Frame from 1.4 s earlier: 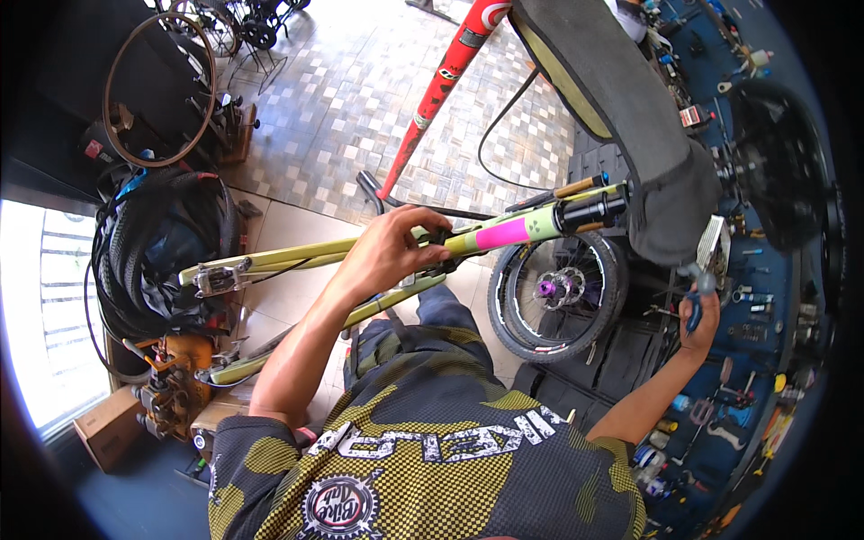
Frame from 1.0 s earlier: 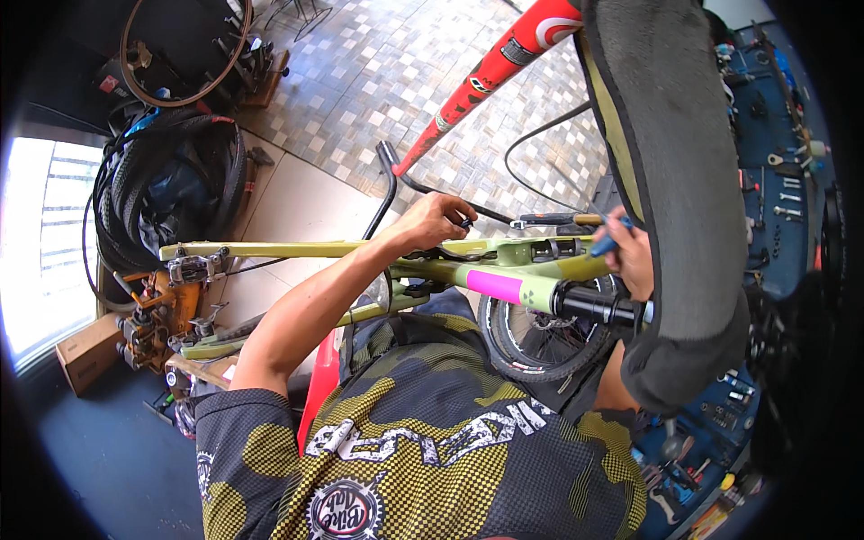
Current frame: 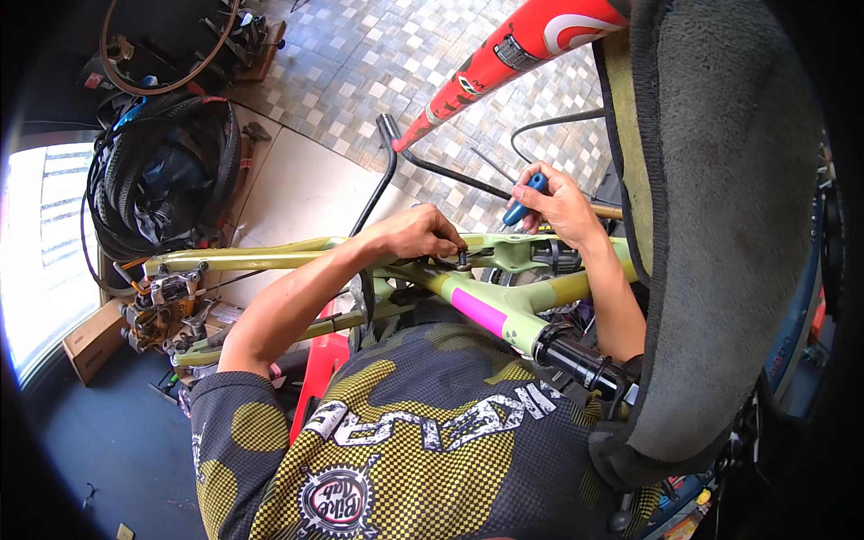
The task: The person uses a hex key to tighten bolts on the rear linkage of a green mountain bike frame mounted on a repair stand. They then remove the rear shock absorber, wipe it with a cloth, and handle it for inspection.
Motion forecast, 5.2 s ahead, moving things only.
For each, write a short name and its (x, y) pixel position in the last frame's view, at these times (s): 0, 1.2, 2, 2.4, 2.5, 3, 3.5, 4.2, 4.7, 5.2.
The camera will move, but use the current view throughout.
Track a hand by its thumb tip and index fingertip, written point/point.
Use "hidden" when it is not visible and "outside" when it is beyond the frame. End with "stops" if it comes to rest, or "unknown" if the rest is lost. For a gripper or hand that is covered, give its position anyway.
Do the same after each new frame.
blue T-handle hex key: (524, 200) (467, 220) (449, 233) (447, 238) (448, 238) (450, 237) (448, 238) (443, 246) (436, 257) (438, 251)
left hand: (455, 254)/(460, 247) (435, 277)/(448, 262) (435, 237)/(435, 231) (443, 252)/(440, 217) (447, 257)/(440, 223) (453, 260)/(452, 232) (451, 268)/(452, 259) (440, 279)/(444, 252) (398, 310)/(435, 290) (413, 313)/(434, 290)
right hand: (513, 193)/(518, 191) (459, 221)/(460, 213) (440, 231)/(456, 222) (439, 230)/(445, 220) (439, 232)/(445, 222) (473, 239)/(438, 216) (465, 256)/(425, 224) (449, 250)/(428, 231) (412, 249)/(421, 235) (425, 254)/(439, 244)

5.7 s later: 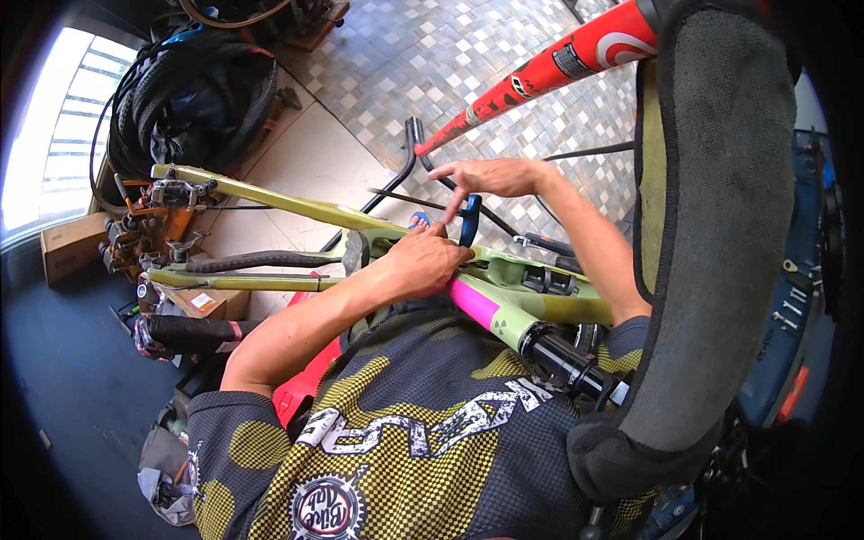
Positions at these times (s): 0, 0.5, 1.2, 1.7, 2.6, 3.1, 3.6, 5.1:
left hand: (449, 267)/(463, 258) (440, 267)/(463, 252) (443, 269)/(465, 255) (445, 269)/(463, 256) (442, 268)/(465, 253) (438, 269)/(462, 251) (436, 273)/(462, 256) (289, 197)/(254, 196)
right hand: (453, 176)/(450, 217) (495, 168)/(487, 219) (444, 162)/(434, 204) (452, 163)/(449, 219) (518, 175)/(511, 221) (495, 183)/(507, 234) (470, 178)/(463, 226) (448, 172)/(444, 224)

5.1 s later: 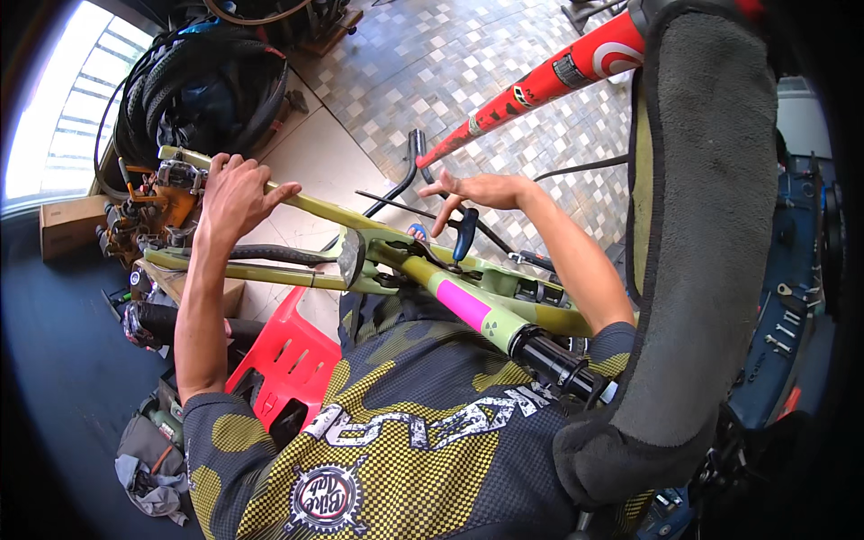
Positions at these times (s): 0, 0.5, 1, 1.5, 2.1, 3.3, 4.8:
blue T-handle hex key: (463, 231) (463, 237) (461, 234) (462, 235) (460, 231) (467, 250) (601, 227)
left hand: (295, 186)/(262, 182) (295, 168)/(263, 183) (290, 168)/(264, 182) (291, 168)/(265, 183) (418, 200)/(395, 203) (444, 225)/(426, 237) (545, 202)/(576, 179)
right hand: (450, 175)/(443, 228) (473, 175)/(462, 234) (437, 217)/(450, 233) (423, 218)/(445, 218) (444, 227)/(468, 217) (450, 245)/(471, 249) (625, 231)/(625, 218)

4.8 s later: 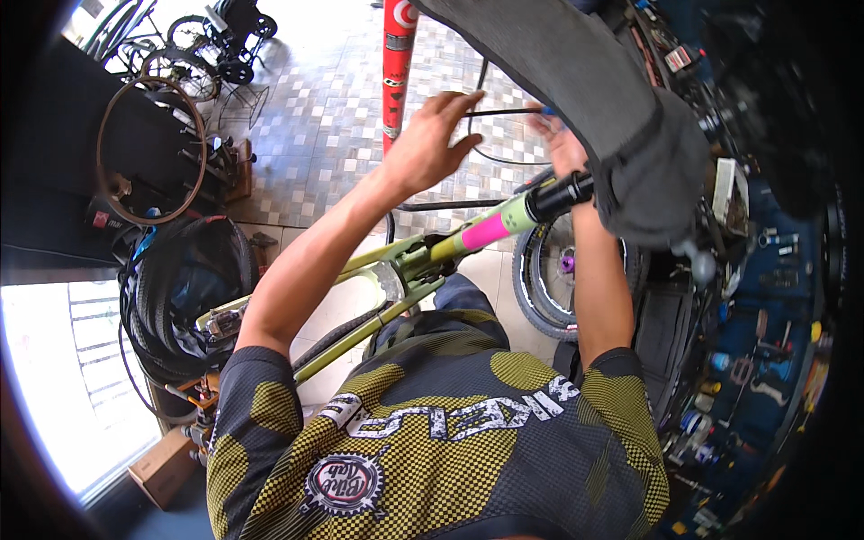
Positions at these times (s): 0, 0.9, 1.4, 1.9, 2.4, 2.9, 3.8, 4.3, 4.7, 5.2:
blue T-handle hex key: (543, 112) (476, 271) (482, 270) (483, 273) (484, 268) (487, 269) (485, 265) (530, 287) (497, 317) (464, 322)
left hand: (475, 137)/(479, 97) (345, 350)/(324, 334) (348, 347)/(321, 348) (351, 346)/(327, 342) (366, 336)/(339, 336) (371, 335)/(343, 334) (451, 366)/(449, 352) (450, 356)/(449, 347) (456, 284)/(479, 290) (438, 273)/(463, 282)
right hand: (561, 94)/(553, 87) (470, 274)/(481, 264) (475, 271)/(487, 262) (476, 276)/(471, 271) (490, 260)/(476, 282) (497, 259)/(479, 284) (477, 263)/(489, 250) (520, 281)/(531, 276) (487, 315)/(493, 308) (450, 322)/(462, 318)

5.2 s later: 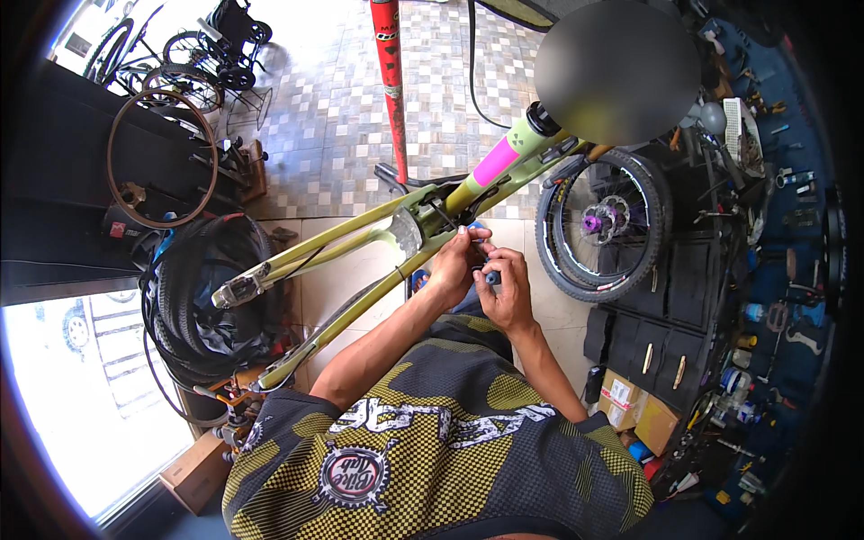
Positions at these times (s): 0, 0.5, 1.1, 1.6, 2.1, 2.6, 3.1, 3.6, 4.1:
blue T-handle hex key: (491, 274) (499, 266) (496, 267) (537, 292) (526, 291) (443, 152) (402, 140) (400, 137) (410, 142)
left hand: (459, 227)/(486, 235) (458, 229)/(487, 235) (462, 230)/(488, 241) (475, 261)/(489, 269) (475, 272)/(475, 241) (448, 203)/(448, 181) (440, 174)/(434, 177) stops
right hand: (476, 272)/(488, 268) (478, 253)/(482, 275) (497, 242)/(505, 267) (516, 304)/(522, 305) (514, 296)/(524, 284) (434, 179)/(417, 135) (412, 146)/(386, 146) (412, 144)/(387, 139) (400, 141)/(402, 136)

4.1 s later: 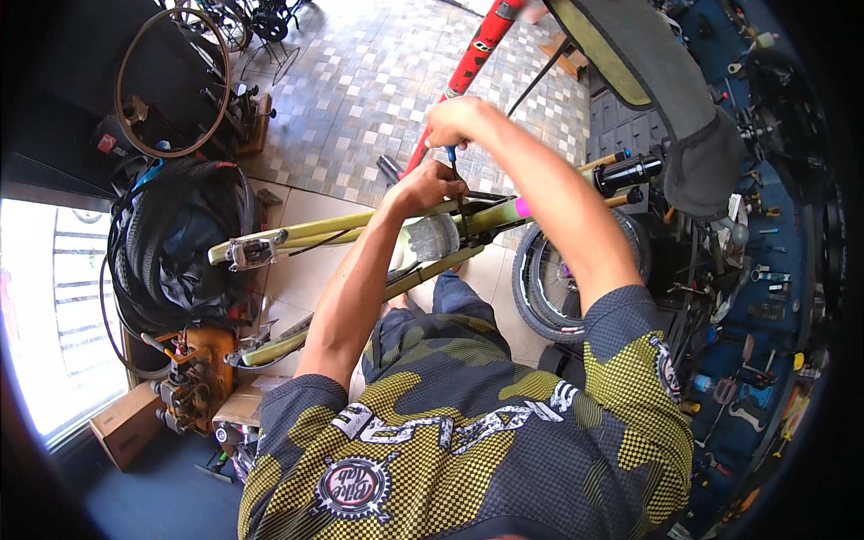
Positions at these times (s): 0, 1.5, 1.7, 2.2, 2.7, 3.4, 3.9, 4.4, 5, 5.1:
right hand: (443, 147)/(443, 141) (454, 149)/(452, 143) (454, 158)/(457, 145) (445, 146)/(441, 141) (437, 156)/(453, 152) (444, 144)/(460, 140) (450, 138)/(452, 141) (445, 144)/(448, 136) (433, 134)/(439, 143) (427, 135)/(433, 144)

